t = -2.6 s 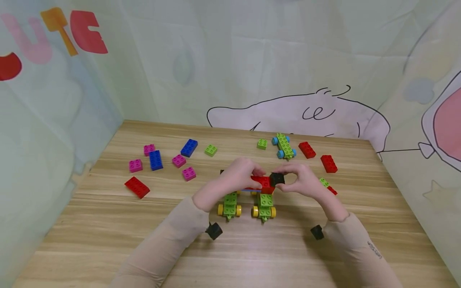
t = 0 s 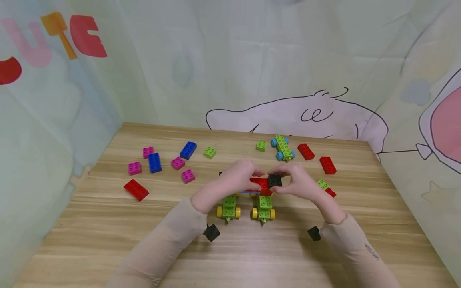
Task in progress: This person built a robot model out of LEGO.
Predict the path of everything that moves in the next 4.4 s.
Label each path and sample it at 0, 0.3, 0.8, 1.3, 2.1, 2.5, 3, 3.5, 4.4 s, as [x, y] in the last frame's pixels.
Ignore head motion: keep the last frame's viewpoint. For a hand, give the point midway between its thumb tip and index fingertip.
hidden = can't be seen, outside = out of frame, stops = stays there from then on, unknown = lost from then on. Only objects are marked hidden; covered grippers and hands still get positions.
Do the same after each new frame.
lime green square brick: [210, 153] [210, 153] [210, 153] [210, 153] [211, 152] [211, 152] [211, 149] [216, 146] [241, 163]
left hand: [254, 181] [250, 168] [220, 142] [208, 145] [204, 151] [204, 151] [205, 149] [210, 146] [234, 164]
right hand: [260, 180] [260, 180] [261, 180] [260, 181] [260, 181] [260, 181] [260, 180] [259, 172] [244, 164]

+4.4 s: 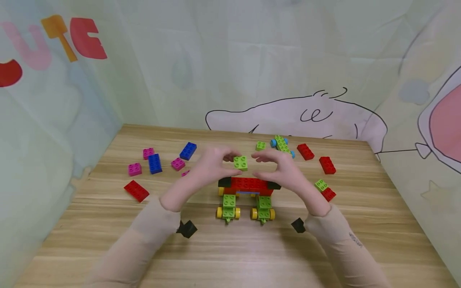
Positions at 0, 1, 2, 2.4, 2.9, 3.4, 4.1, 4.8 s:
lime green square brick: [241, 163] [246, 173] [244, 176] [244, 178] stops
left hand: [233, 165] [239, 174] [234, 176] stops
right hand: [244, 165] [242, 174] [239, 177] stops

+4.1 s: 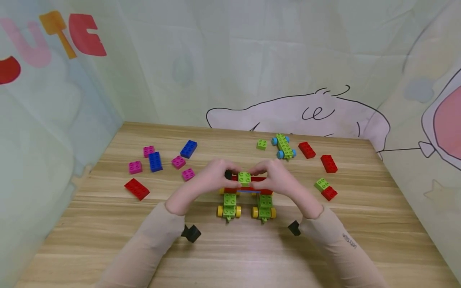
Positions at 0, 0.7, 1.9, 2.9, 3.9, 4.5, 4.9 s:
right hand: [240, 179] [240, 178] [259, 148] [255, 138] stops

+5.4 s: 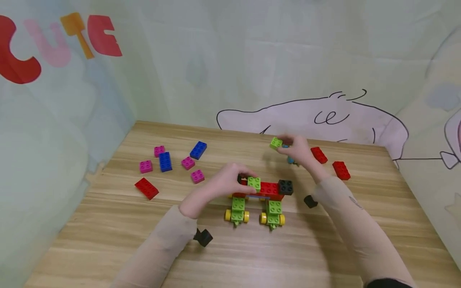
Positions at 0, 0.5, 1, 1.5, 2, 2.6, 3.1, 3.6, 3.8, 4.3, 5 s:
lime green square brick: [276, 143] [277, 152] [271, 173] [269, 181] stops
right hand: [267, 143] [268, 153] [263, 172] [260, 180] [259, 182] stops

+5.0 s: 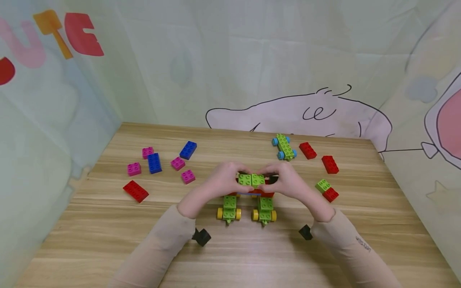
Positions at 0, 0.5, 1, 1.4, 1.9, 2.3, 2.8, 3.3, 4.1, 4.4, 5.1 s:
left hand: [245, 181] [242, 181] [242, 181] [242, 181] [242, 181] [242, 181] [242, 181] [242, 181] [242, 181] [237, 175] [187, 132]

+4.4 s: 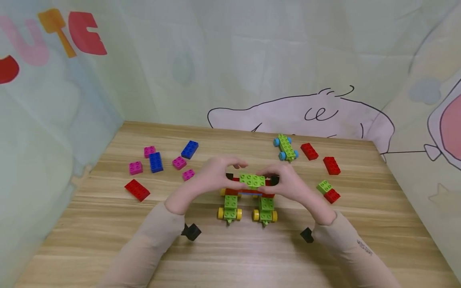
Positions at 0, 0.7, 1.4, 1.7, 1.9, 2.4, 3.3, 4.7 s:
blue rectangular brick: [189, 150] [189, 150] [189, 150] [190, 148] [190, 149] [190, 148] [216, 139] [254, 172]
left hand: [239, 175] [189, 131] [183, 143] [183, 147] [184, 148] [183, 148] [208, 140] [243, 170]
right hand: [248, 181] [248, 181] [248, 181] [248, 181] [248, 181] [249, 181] [250, 178] [252, 171]

